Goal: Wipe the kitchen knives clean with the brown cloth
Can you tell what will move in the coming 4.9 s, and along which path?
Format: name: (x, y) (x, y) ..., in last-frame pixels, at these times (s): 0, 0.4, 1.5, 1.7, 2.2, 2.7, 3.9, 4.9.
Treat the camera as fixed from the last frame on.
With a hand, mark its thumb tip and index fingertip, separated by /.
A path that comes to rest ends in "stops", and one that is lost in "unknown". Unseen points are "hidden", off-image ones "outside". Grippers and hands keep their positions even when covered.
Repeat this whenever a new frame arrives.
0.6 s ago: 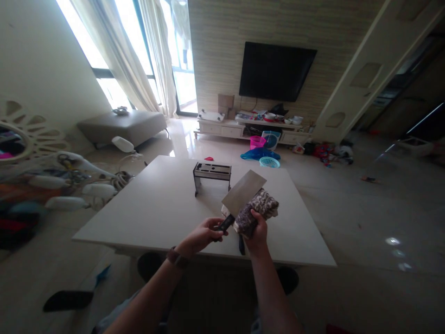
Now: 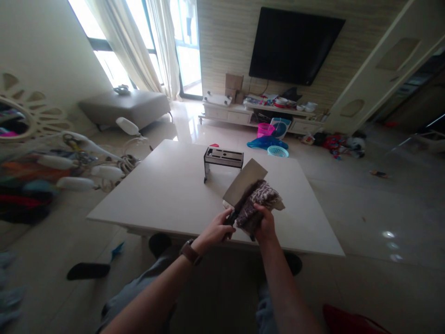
steel cleaver with black handle: (243, 186) (252, 189) (254, 189) (254, 189) (254, 190) (254, 190) (254, 189) (253, 202)
left hand: (235, 230)/(236, 210) (243, 234)/(247, 218) (247, 234)/(252, 223) (247, 234)/(253, 223) (247, 236)/(252, 224) (247, 236)/(252, 226) (247, 236)/(252, 224) (245, 241)/(241, 236)

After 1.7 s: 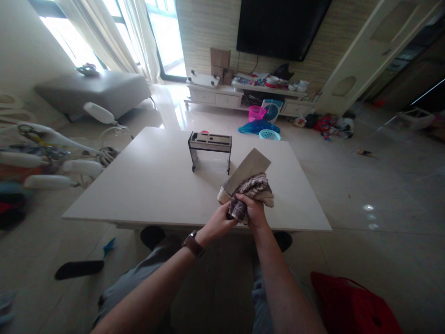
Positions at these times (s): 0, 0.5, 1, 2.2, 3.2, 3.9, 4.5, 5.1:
steel cleaver with black handle: (245, 173) (245, 174) (244, 174) (244, 174) (244, 187) (240, 174) (246, 176) (248, 177)
left hand: (237, 219)/(243, 208) (237, 221)/(243, 209) (238, 221)/(243, 210) (237, 221)/(242, 209) (235, 226)/(231, 221) stops

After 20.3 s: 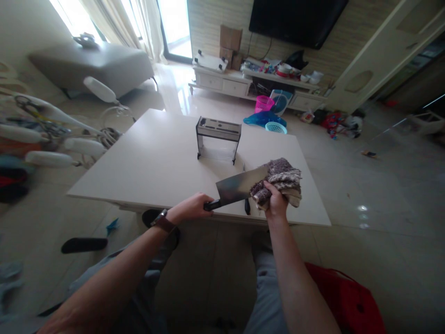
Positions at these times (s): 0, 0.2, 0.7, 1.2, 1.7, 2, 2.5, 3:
brown patterned cloth: (280, 181) (287, 182) (277, 182) (268, 183) (259, 183) (256, 184) (258, 184) (255, 186)
steel cleaver with black handle: (239, 186) (242, 185) (245, 184) (258, 174) (253, 167) (251, 164) (252, 165) (247, 166)
left hand: (213, 213)/(207, 213) (216, 213)/(208, 214) (217, 208)/(218, 209) (226, 204)/(226, 205) (231, 209)/(231, 209) (235, 209)/(234, 209) (236, 208)/(236, 210) (233, 208)/(232, 208)

